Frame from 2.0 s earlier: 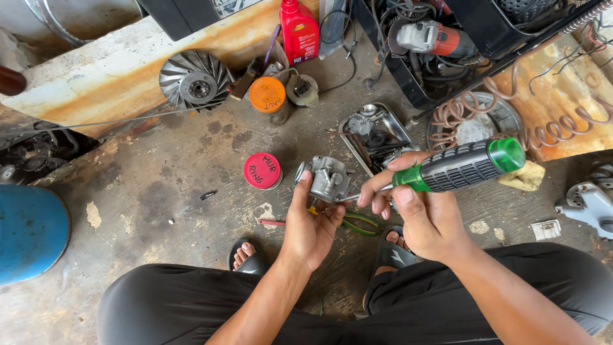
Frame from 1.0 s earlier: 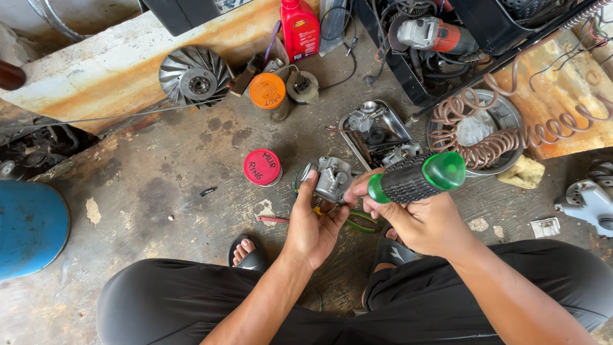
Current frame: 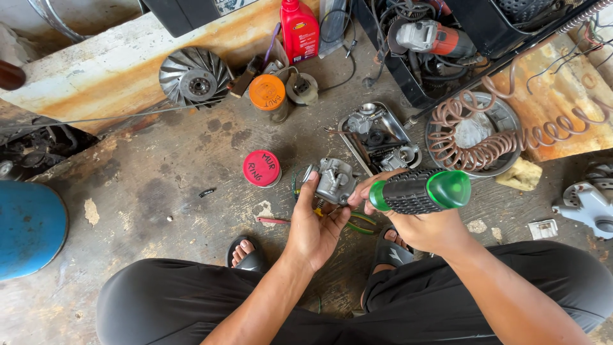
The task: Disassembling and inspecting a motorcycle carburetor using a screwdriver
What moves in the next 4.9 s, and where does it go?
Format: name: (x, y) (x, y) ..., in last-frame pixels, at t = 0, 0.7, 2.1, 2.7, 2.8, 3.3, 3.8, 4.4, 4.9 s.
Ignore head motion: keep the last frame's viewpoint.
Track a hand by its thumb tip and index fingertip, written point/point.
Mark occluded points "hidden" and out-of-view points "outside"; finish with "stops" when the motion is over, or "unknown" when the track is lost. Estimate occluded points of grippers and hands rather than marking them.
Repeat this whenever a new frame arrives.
silver metal carburetor: (332, 180) (332, 181) (330, 180) (331, 181) (331, 181) (332, 181) (347, 191) (351, 192) (358, 200)
green and black screwdriver: (381, 196) (381, 201) (391, 197) (393, 191) (388, 191) (426, 184) (442, 172) (413, 184) (411, 173)
left hand: (311, 171)/(332, 189) (311, 171)/(330, 186) (308, 172)/(330, 187) (310, 173)/(332, 187) (311, 172)/(331, 188) (312, 174)/(331, 184) (328, 186)/(348, 185) (331, 188)/(354, 188) (340, 195)/(362, 197)
right hand: (368, 200)/(364, 199) (376, 223)/(385, 185) (376, 230)/(382, 166) (366, 205)/(366, 193) (373, 199)/(364, 198) (396, 193)/(391, 190) (403, 178)/(406, 170) (384, 191)/(395, 176) (381, 187)/(398, 172)

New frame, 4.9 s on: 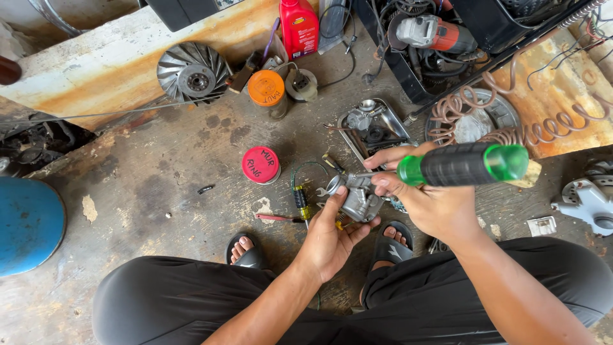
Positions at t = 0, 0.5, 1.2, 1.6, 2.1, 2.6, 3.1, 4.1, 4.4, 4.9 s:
silver metal carburetor: (357, 197) (359, 199) (356, 197) (357, 197) (351, 191) (349, 189) (345, 186) (339, 176) stops
green and black screwdriver: (412, 170) (404, 163) (414, 169) (406, 166) (418, 158) (418, 157) (407, 162) (457, 174) (409, 178) (402, 180)
left hand: (339, 191)/(361, 194) (340, 192)/(363, 197) (339, 184)/(350, 199) (340, 185)/(348, 198) (333, 186)/(353, 188) (329, 184)/(352, 187) (325, 183)/(348, 184) (318, 174)/(341, 172) (312, 172)/(337, 175) (312, 171)/(338, 174)
right hand: (381, 184)/(398, 169) (383, 178)/(383, 164) (377, 175)/(375, 175) (374, 176)/(383, 171) (408, 170)/(394, 134) (411, 175)/(420, 118) (405, 176)/(419, 126) (451, 191)/(457, 156) (405, 192)/(406, 164) (400, 194)/(397, 166)

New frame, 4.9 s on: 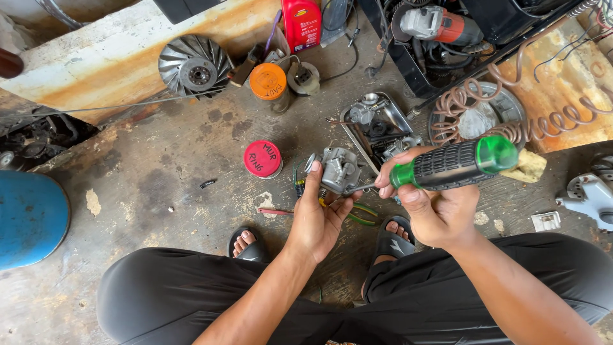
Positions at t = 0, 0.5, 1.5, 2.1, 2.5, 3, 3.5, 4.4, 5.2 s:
silver metal carburetor: (336, 171) (335, 170) (334, 170) (336, 171) (336, 171) (334, 170) (329, 167) (323, 166) (315, 162)
green and black screwdriver: (403, 175) (395, 177) (395, 175) (393, 178) (394, 173) (401, 171) (394, 165) (402, 163) (402, 171)
left hand: (313, 167)/(340, 170) (314, 168)/(339, 172) (312, 169)/(337, 173) (315, 169)/(338, 172) (315, 170)/(338, 173) (313, 170)/(336, 173) (307, 161)/(319, 179) (303, 159)/(313, 178) (297, 157)/(293, 173)
right hand: (401, 190)/(398, 161) (395, 194)/(399, 162) (383, 192)/(385, 172) (390, 198)/(417, 169) (391, 193)/(396, 159) (395, 190)/(399, 149) (397, 178)/(386, 149) (402, 174)/(392, 152) (396, 176)/(392, 158)

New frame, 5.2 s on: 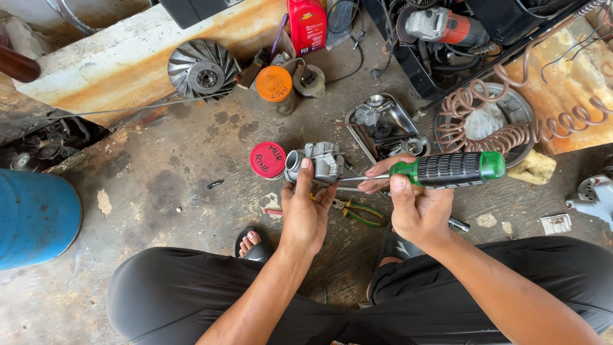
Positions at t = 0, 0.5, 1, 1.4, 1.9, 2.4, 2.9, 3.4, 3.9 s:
silver metal carburetor: (320, 163) (315, 158) (338, 164) (341, 163) (313, 167) (295, 151) (291, 149) (278, 150) (276, 152)
green and black screwdriver: (405, 172) (400, 170) (398, 167) (403, 185) (409, 167) (411, 152) (418, 151) (370, 211) (374, 203)
left hand: (301, 158)/(298, 174) (303, 158)/(292, 170) (343, 182)/(302, 143) (321, 174)/(299, 131) (286, 151)/(290, 144) (266, 139)/(273, 136) (257, 140)/(270, 138) (249, 140)/(258, 135) (246, 141)/(257, 137)
right hand: (399, 177)/(395, 159) (391, 180)/(386, 157) (376, 177)/(381, 171) (366, 204)/(389, 181) (388, 173)/(391, 156) (443, 168)/(407, 130) (464, 169)/(435, 143) (385, 226)/(371, 197) (391, 214)/(375, 188)

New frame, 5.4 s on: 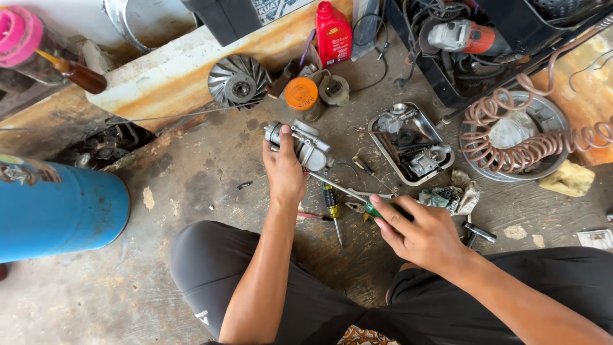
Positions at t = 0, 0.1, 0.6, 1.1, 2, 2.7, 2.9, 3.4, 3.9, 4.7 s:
silver metal carburetor: (305, 146) (305, 145) (301, 151) (332, 156) (312, 156) (311, 146) (311, 144) (312, 145) (310, 144) (313, 149)
green and black screwdriver: (374, 207) (376, 207) (386, 204) (394, 161) (395, 182) (398, 184) (399, 187) (403, 191) (392, 186) (388, 197)
left hand: (282, 131)/(284, 134) (282, 130)/(283, 131) (274, 128)/(275, 120) (288, 139)/(302, 116) (283, 138)/(295, 133) (280, 130)/(290, 126) (288, 122)/(295, 117) (287, 130)/(291, 127) (285, 129)/(288, 128) (294, 132)/(285, 135)
right hand: (383, 221)/(371, 199) (383, 220)/(369, 196) (391, 214)/(380, 189) (378, 182)/(375, 169) (393, 194)/(394, 163) (409, 195)/(403, 184) (406, 198)/(403, 185) (413, 202)/(409, 185) (406, 194)/(398, 183) (395, 206)/(398, 204)

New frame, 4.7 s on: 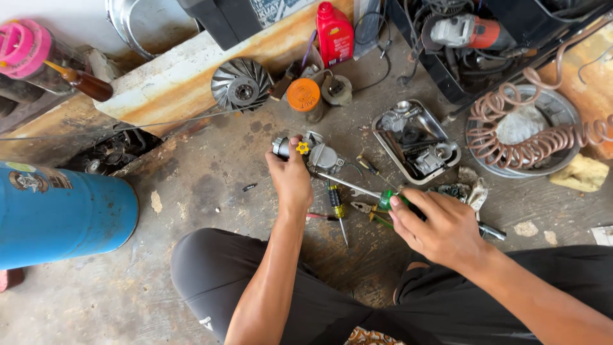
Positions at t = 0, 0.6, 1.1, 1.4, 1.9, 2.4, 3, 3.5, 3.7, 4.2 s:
silver metal carburetor: (314, 153) (314, 154) (311, 152) (309, 152) (346, 170) (362, 177) (359, 179) (343, 174) (345, 180) (356, 208)
green and black screwdriver: (389, 200) (387, 205) (385, 203) (401, 187) (404, 175) (414, 174) (404, 176) (389, 182) (386, 187) (387, 189)
left hand: (294, 137)/(287, 141) (296, 138)/(284, 138) (295, 139)/(281, 139) (282, 139)/(272, 137) (310, 159)/(310, 144) (348, 198)/(323, 149) (355, 206)/(325, 150) (319, 187)/(319, 150) (320, 195)/(317, 145) (339, 210)/(349, 171)
right hand: (396, 209)/(399, 207) (393, 212)/(397, 212) (387, 213)/(394, 210) (400, 195)/(402, 179) (358, 207)/(381, 181) (396, 185)/(399, 175) (392, 189)/(388, 178) (376, 200)/(364, 190) (371, 206)/(360, 197) (379, 212)/(366, 198)

